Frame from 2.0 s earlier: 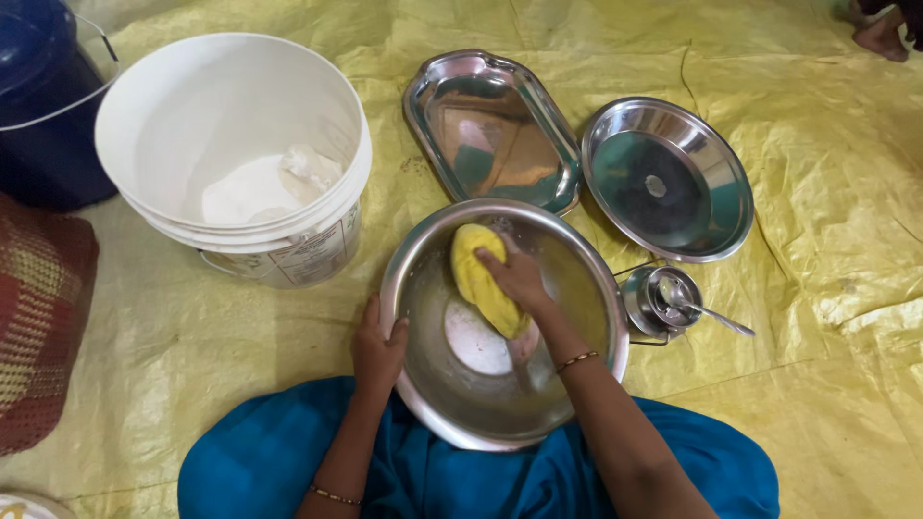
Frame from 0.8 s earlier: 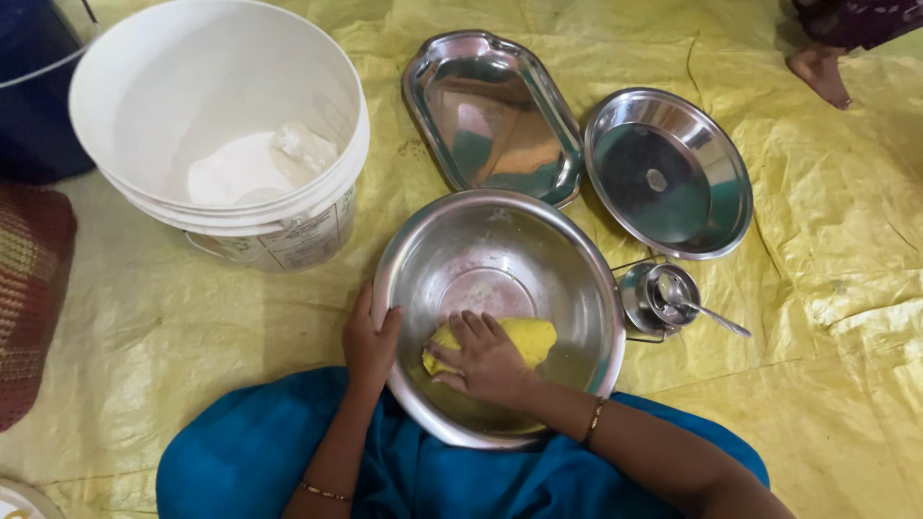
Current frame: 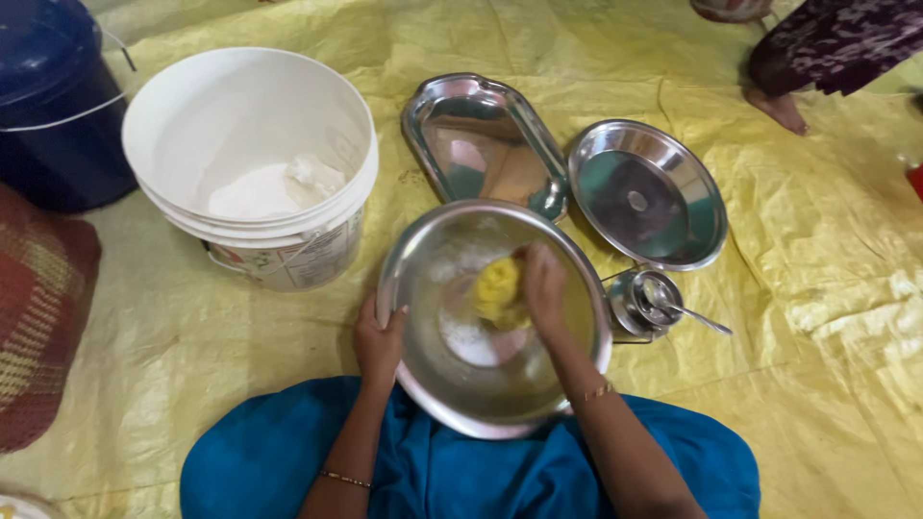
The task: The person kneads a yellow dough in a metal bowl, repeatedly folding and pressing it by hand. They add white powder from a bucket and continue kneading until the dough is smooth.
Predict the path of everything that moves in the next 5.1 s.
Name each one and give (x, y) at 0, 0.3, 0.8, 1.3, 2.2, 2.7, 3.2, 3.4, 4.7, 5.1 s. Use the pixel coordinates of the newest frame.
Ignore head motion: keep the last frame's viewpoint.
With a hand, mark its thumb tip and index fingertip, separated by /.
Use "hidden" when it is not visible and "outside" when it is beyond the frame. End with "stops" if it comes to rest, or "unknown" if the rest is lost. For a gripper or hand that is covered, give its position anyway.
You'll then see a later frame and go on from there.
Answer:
yellow dough lump: (499, 290) (454, 346) (454, 346) (454, 346) (454, 346) (454, 346) (454, 346) (454, 346) (465, 314) (463, 327)
right hand: (530, 248)/(515, 255) (489, 316)/(487, 307) (511, 295)/(501, 285) (498, 316)/(497, 311) (516, 323)/(514, 314) (511, 342)/(521, 340) (508, 335)/(502, 334) (512, 341)/(501, 336) (433, 290)/(426, 273) (439, 312)/(440, 280)

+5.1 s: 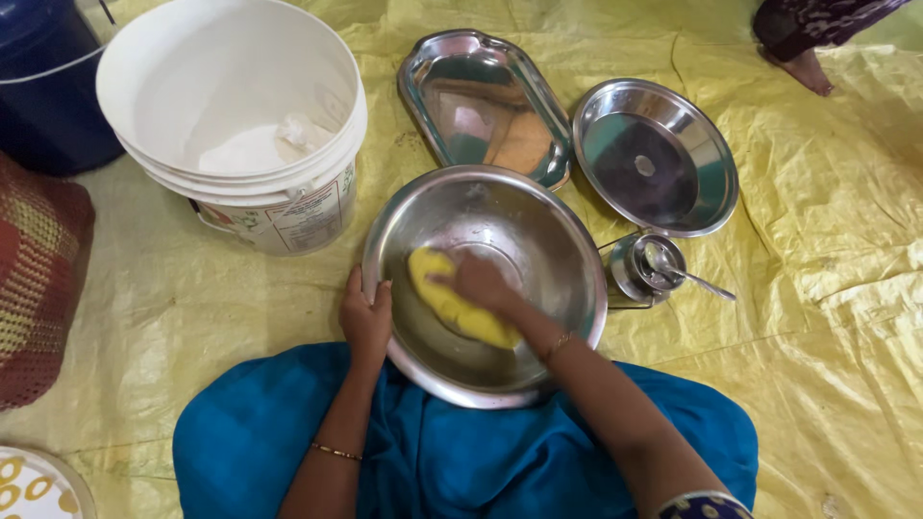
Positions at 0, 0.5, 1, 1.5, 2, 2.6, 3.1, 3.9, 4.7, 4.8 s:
yellow dough lump: (459, 300) (456, 267) (461, 305) stops
right hand: (433, 283)/(434, 252) (473, 285)/(467, 259) (518, 253)/(517, 233) (517, 264)/(537, 252) (502, 262)/(500, 246) (507, 257)/(508, 254) (508, 256)/(499, 250) (505, 264)/(505, 235) (524, 234)/(518, 228) (515, 242)/(519, 238)

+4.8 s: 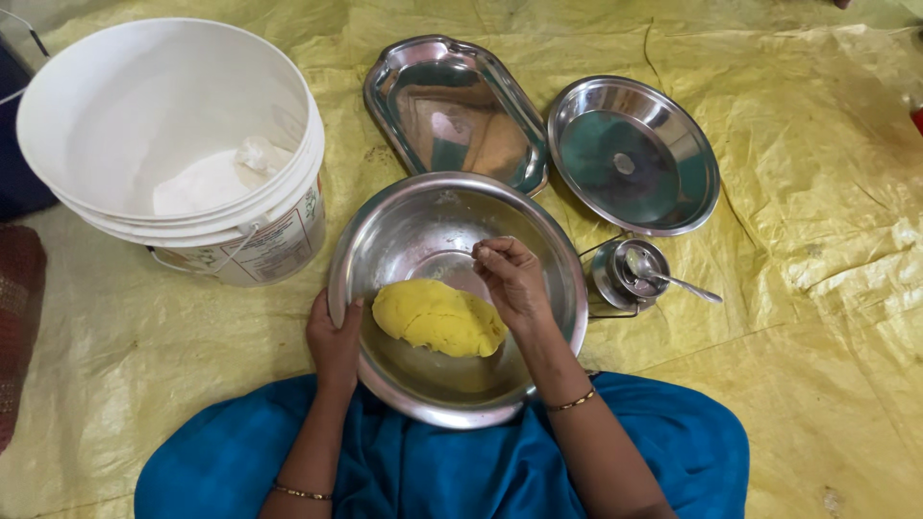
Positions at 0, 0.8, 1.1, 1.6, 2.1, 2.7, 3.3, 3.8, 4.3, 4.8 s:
yellow dough lump: (438, 317) (438, 317) (438, 317) (438, 317) (438, 317) (438, 317) (438, 317) (438, 317) (441, 312) (428, 286)
left hand: (358, 301)/(345, 284) (360, 300)/(349, 284) (362, 299)/(350, 284) (361, 300)/(352, 285) (361, 300)/(354, 287) (361, 299)/(355, 288) (356, 299)/(351, 289) (353, 300)/(350, 291) (363, 303)/(336, 279) (359, 303)/(326, 276)
right hand: (487, 253)/(490, 249) (515, 237)/(509, 254) (493, 267)/(513, 267) (484, 254)/(474, 251) (468, 267)/(477, 276) (540, 246)/(559, 220) (889, 327)/outside (723, 244)/(762, 234) (392, 341)/(380, 289) (393, 300)/(383, 251)

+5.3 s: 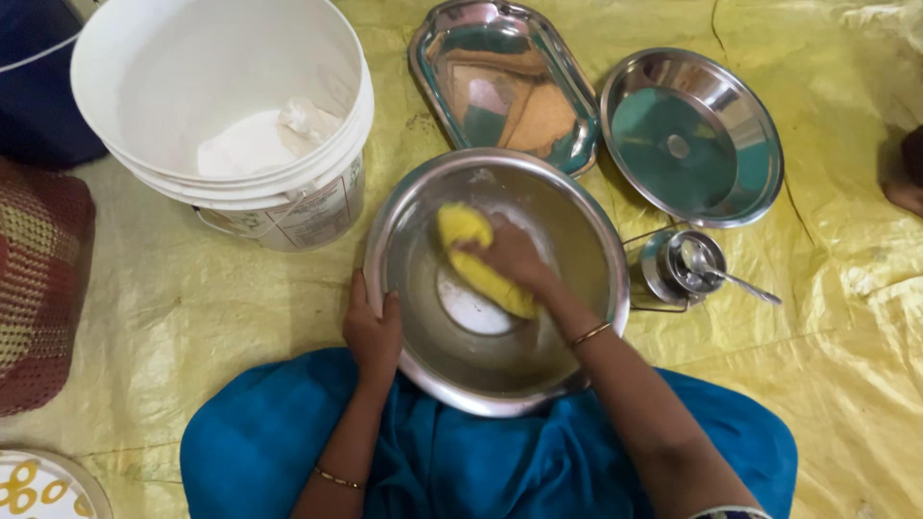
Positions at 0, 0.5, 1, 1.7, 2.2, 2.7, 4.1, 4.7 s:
yellow dough lump: (485, 262) (509, 278) (468, 274) (467, 261) (489, 270) (468, 308) (501, 255) (514, 251)
left hand: (394, 295)/(358, 271) (395, 292)/(359, 266) (393, 296)/(358, 266) (397, 298)/(363, 269) (405, 295)/(370, 270) (407, 297)/(374, 270) stops
right hand: (452, 246)/(468, 202) (565, 228)/(538, 215) (431, 271)/(440, 238) (445, 224)/(449, 216) (496, 228)/(508, 227) (448, 347)/(446, 295) (505, 237)/(517, 201) (541, 197)/(537, 180)

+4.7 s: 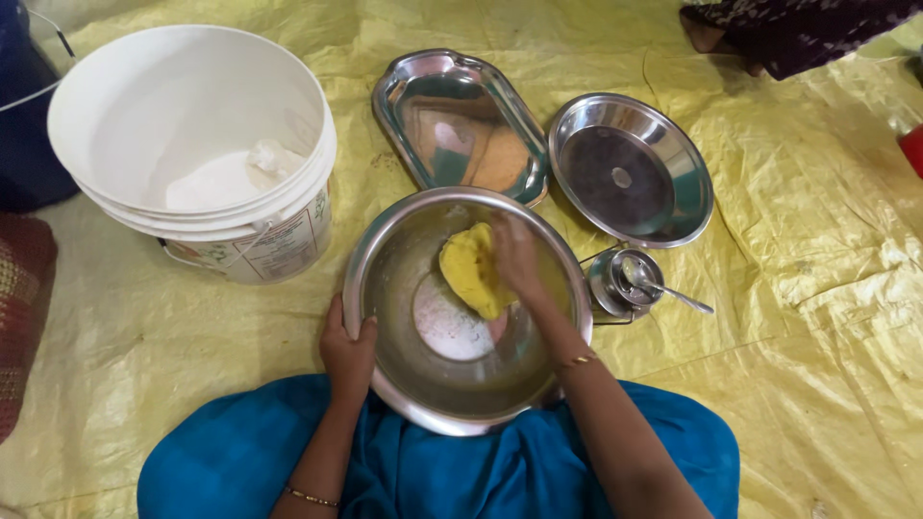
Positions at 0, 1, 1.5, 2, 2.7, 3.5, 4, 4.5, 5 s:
yellow dough lump: (476, 270) (429, 296) (447, 275) (470, 248) (451, 310) (453, 294) (444, 323) (449, 296) (480, 271)
large steel mixing bowl: (467, 310) (466, 289) (467, 299) (469, 302) (469, 299) (473, 305) (470, 295) (475, 301) (472, 304)
right hand: (498, 219)/(495, 204) (400, 326)/(395, 283) (441, 244)/(443, 232) (476, 286)/(479, 243) (414, 351)/(404, 303) (430, 262)/(442, 239) (419, 356)/(412, 303) (424, 264)/(423, 271) (463, 245)/(457, 224)

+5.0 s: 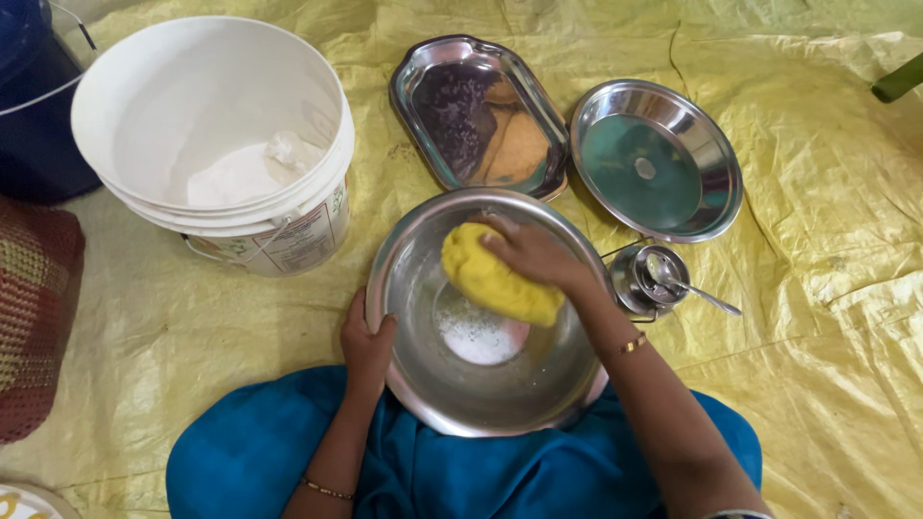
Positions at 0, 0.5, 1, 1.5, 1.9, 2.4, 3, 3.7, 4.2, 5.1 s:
yellow dough lump: (499, 275) (454, 342) (453, 342) (455, 335) (457, 334) (458, 331) (457, 330) (453, 327) stops
small piece of yellow dough: hidden hidden hidden hidden hidden hidden hidden (537, 302) (529, 301) (513, 299)
left hand: (393, 318)/(373, 287) (388, 311)/(366, 284) (497, 389)/(493, 316) (481, 360)/(489, 306) (483, 359)/(491, 304) (485, 365)/(493, 302) (484, 357)/(491, 299) (504, 351)/(487, 281) (477, 305)/(501, 283) (472, 290)/(495, 269)
right hand: (483, 248)/(477, 226) (489, 380)/(485, 297) (497, 387)/(492, 302) (493, 374)/(492, 301) (493, 362)/(492, 301) (511, 323)/(495, 299) (496, 345)/(501, 310) (530, 297)/(525, 283) (507, 302)/(498, 267) (544, 271)/(517, 256)

